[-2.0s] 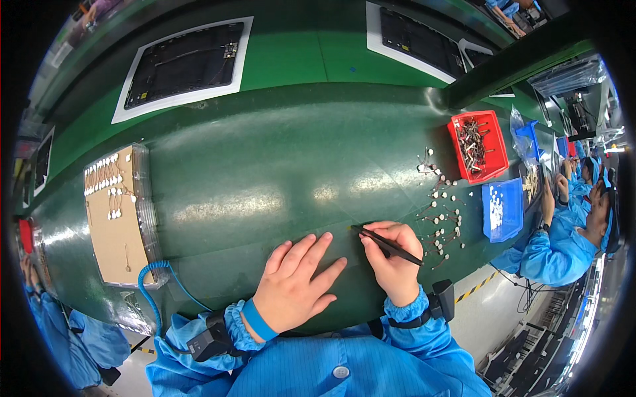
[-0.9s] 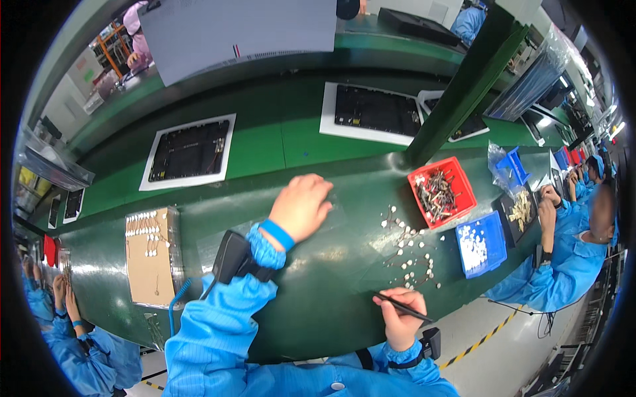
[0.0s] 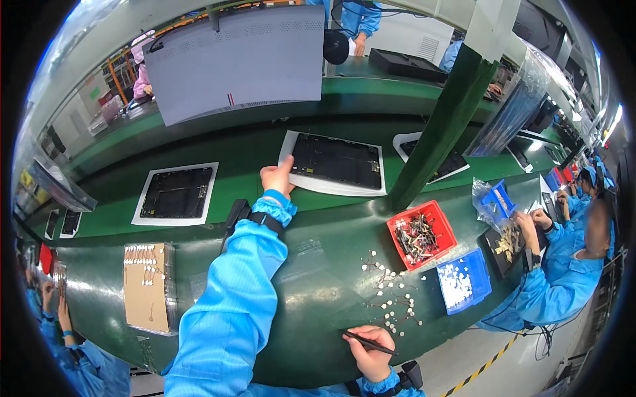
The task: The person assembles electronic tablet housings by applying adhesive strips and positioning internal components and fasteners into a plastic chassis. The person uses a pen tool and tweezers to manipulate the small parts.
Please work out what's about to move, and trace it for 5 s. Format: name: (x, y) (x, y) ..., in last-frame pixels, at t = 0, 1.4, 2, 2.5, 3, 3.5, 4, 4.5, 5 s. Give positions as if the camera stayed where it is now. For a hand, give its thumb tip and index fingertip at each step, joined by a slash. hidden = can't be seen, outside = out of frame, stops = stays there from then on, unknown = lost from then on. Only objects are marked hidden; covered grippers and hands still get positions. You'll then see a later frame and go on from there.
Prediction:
black tweezers: (368, 342) (389, 336) (309, 331) (304, 331) (304, 331) (303, 332) (302, 333) (301, 332) (428, 341)
black tablet housing: (337, 161) (270, 357) (264, 357) (267, 356) (268, 356) (271, 356) (263, 356) (257, 355) (271, 363)
white protective sheet: (331, 181) (318, 327) (298, 306) (294, 304) (296, 303) (298, 303) (291, 303) (293, 304) (298, 317)
left hand: (288, 161)/(282, 162) (271, 318)/(273, 308) (261, 330)/(260, 325) (258, 332)/(258, 327) (260, 334)/(262, 327) (261, 336)/(266, 329) (253, 335)/(256, 327) (249, 333)/(254, 326) (242, 330)/(249, 325)
right hand: (351, 340)/(362, 336) (372, 331)/(384, 329) (289, 332)/(298, 328) (288, 333)/(296, 329) (288, 332)/(297, 328) (287, 332)/(295, 328) (285, 333)/(293, 329) (281, 330)/(287, 326) (408, 336)/(407, 334)

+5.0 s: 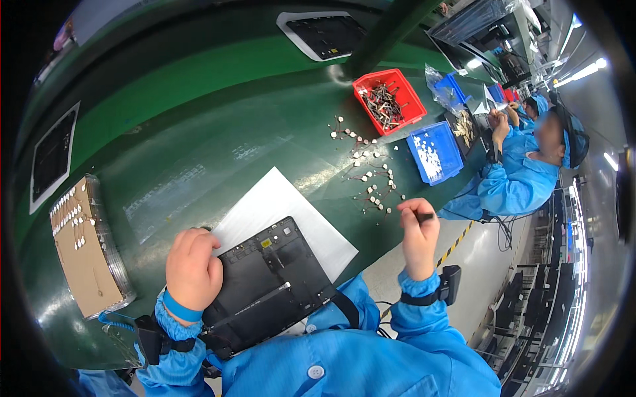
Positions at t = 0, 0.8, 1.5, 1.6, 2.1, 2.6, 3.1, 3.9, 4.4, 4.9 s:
black tweezers: (421, 216) (322, 292) (284, 290) (280, 291) (385, 94) (369, 101) (299, 188) (284, 188) (292, 175) (347, 190)
black tablet housing: (263, 287) (248, 287) (240, 286) (243, 286) (259, 277) (259, 280) (244, 282) (228, 295) (232, 293) (247, 288)
white protective sheet: (278, 206) (275, 205) (266, 205) (273, 202) (283, 198) (281, 201) (258, 195) (230, 214) (242, 204) (305, 216)
left hand: (206, 257)/(213, 246) (217, 242)/(213, 242) (218, 238)/(214, 237) (219, 241)/(214, 240) (218, 248)/(213, 247) (220, 254)/(215, 252) (222, 246)/(216, 245) (226, 245)/(220, 246) (225, 246)/(218, 239) (214, 245)/(210, 239)
right hand: (398, 213)/(396, 212) (331, 290)/(321, 285) (308, 289)/(313, 281) (307, 292)/(311, 281) (385, 106)/(387, 100) (374, 111)/(379, 104) (299, 191)/(296, 183) (288, 200)/(293, 194) (293, 189)/(299, 179) (328, 195)/(326, 188)

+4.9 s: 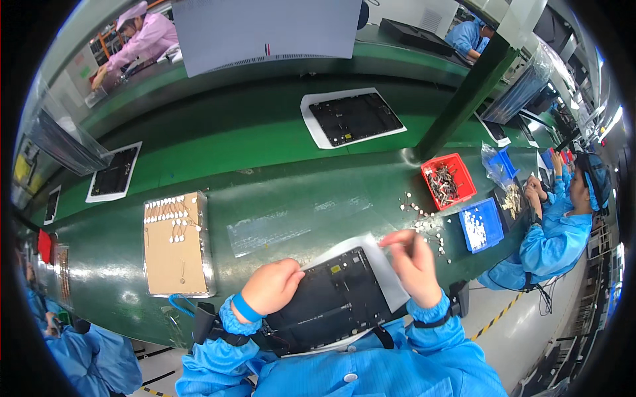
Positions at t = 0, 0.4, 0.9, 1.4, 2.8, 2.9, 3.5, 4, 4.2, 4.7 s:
black tweezers: (405, 248) (395, 280) (377, 279) (368, 276) (397, 280) (396, 280) (357, 284) (362, 280) (406, 268) (462, 273)
black tablet housing: (323, 303) (230, 122) (168, 157) stops
white protective sheet: (376, 260) (185, 110) (149, 157) stops
black tablet housing: (355, 118) (355, 118) (355, 118) (355, 118) (355, 118) (355, 118) (314, 122) (296, 93) (313, 97) (385, 345)
white protective sheet: (311, 121) (311, 121) (311, 121) (311, 121) (311, 121) (311, 121) (263, 126) (243, 82) (275, 26) (418, 312)
yellow adhesive strip sheet: hidden hidden hidden outside (333, 224) stops
left hand: (297, 272)/(295, 268) (217, 152)/(214, 151) (311, 127)/(320, 113) outside (302, 256)/(310, 248) (300, 256)/(310, 248) (255, 152)/(248, 153) (245, 100)/(219, 100) (239, 74)/(235, 53) (342, 288)/(347, 280)
right hand: (392, 250)/(391, 245) (380, 274)/(380, 275) (367, 278)/(365, 278) (360, 278)/(357, 270) (379, 274)/(378, 277) (379, 274)/(378, 277) (354, 279)/(352, 272) (356, 271)/(353, 269) (391, 258)/(389, 251) (465, 262)/(456, 267)

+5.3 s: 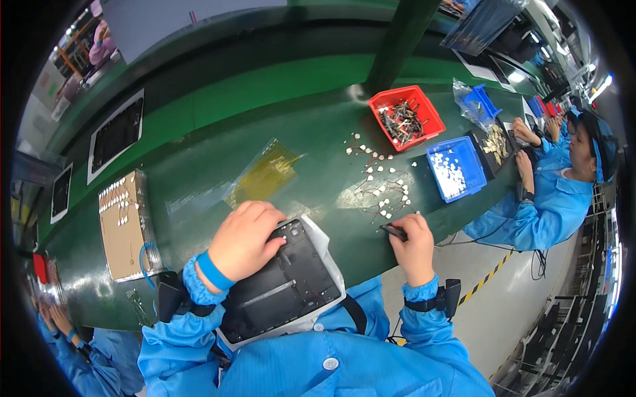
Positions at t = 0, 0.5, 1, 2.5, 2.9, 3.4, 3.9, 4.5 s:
black tweezers: (394, 231) (333, 308) (312, 307) (445, 101) (340, 222) (311, 220) (304, 213) (317, 197)
black tablet housing: (278, 285) (272, 286) (271, 286) (269, 280) (268, 282) (262, 280) (267, 279) (280, 273)
white protective sheet: (326, 253) (315, 246) (311, 245) (311, 241) (310, 247) (311, 275) (313, 266) (290, 235)
yellow adhesive strip sheet: (264, 175) (264, 175) (264, 175) (264, 175) (263, 176) (262, 185) (265, 190) (266, 191)
left hand: (277, 244)/(281, 219) (276, 245)/(274, 233) (278, 242)/(277, 232) (272, 246)/(272, 232) (262, 238)/(258, 209) (261, 244)/(259, 219) (258, 244)/(257, 223) (268, 245)/(264, 215)
right hand: (394, 230)/(397, 225) (321, 311)/(320, 305) (319, 310)/(318, 305) (431, 100)/(432, 99) (320, 227)/(319, 222) (299, 226)/(305, 219) (300, 224)/(308, 218) (294, 201)/(290, 191)

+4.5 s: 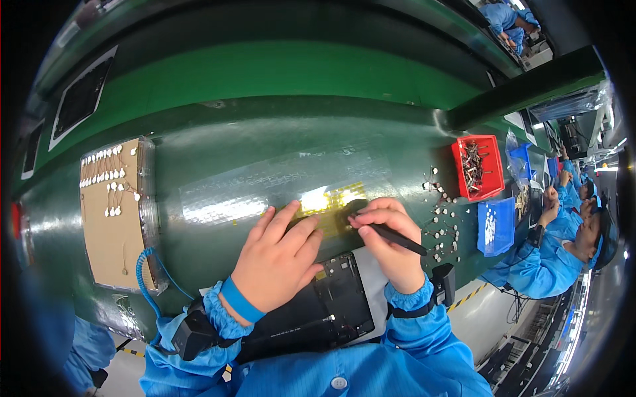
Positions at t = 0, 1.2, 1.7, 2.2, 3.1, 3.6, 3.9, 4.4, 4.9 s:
black tweezers: (392, 235) (374, 238) (375, 239) (376, 238) (372, 277) (352, 279) stops
black tablet housing: (316, 308) (316, 308) (316, 308) (316, 308) (307, 313) (290, 314) stops
white protective sheet: (374, 283) (374, 283) (374, 283) (374, 283) (365, 255) (355, 262) (348, 262) (342, 262) (337, 265)
right hand: (361, 230)/(361, 219) (350, 236)/(365, 225) (350, 237)/(364, 225) (349, 238)/(364, 226) (345, 283)/(357, 270) (325, 283)/(334, 271) stops

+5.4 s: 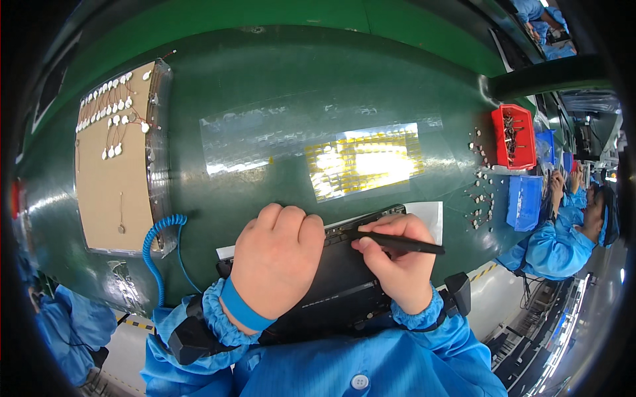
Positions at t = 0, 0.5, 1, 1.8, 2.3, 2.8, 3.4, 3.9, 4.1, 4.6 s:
black tweezers: (396, 241) (428, 222) (514, 240) (377, 223) (376, 228) (388, 242) (402, 234) (390, 222) (378, 185) (389, 124)
black tablet housing: (330, 278) (341, 274) (358, 209) (193, 4) stops
white protective sheet: (427, 213) (429, 236) (455, 136) (127, 28) stops
yellow adhesive strip sheet: (364, 163) (364, 163) (366, 163) (371, 164) (372, 175) (379, 185) (391, 190) (380, 185) (371, 136) (346, 90)
clear plastic backing film: (306, 131) (306, 131) (306, 131) (306, 131) (327, 114) (324, 118) (325, 121) (321, 9) hidden (145, 332)
left hand: (309, 243)/(315, 226) (310, 241)/(315, 225) (284, 183)/(282, 177) (283, 28)/(281, 2) (311, 129)/(293, 102) (311, 140)/(296, 97) (318, 156)/(313, 90) (281, 73)/(278, 54) unknown
right hand: (363, 242)/(377, 232) (420, 228)/(425, 219) (506, 217)/(502, 212) (390, 214)/(385, 194) (391, 224)/(388, 211) (403, 234)/(401, 225) (414, 231)/(414, 220) (407, 214)/(402, 193) (399, 183)/(390, 154) (396, 133)/(387, 107)

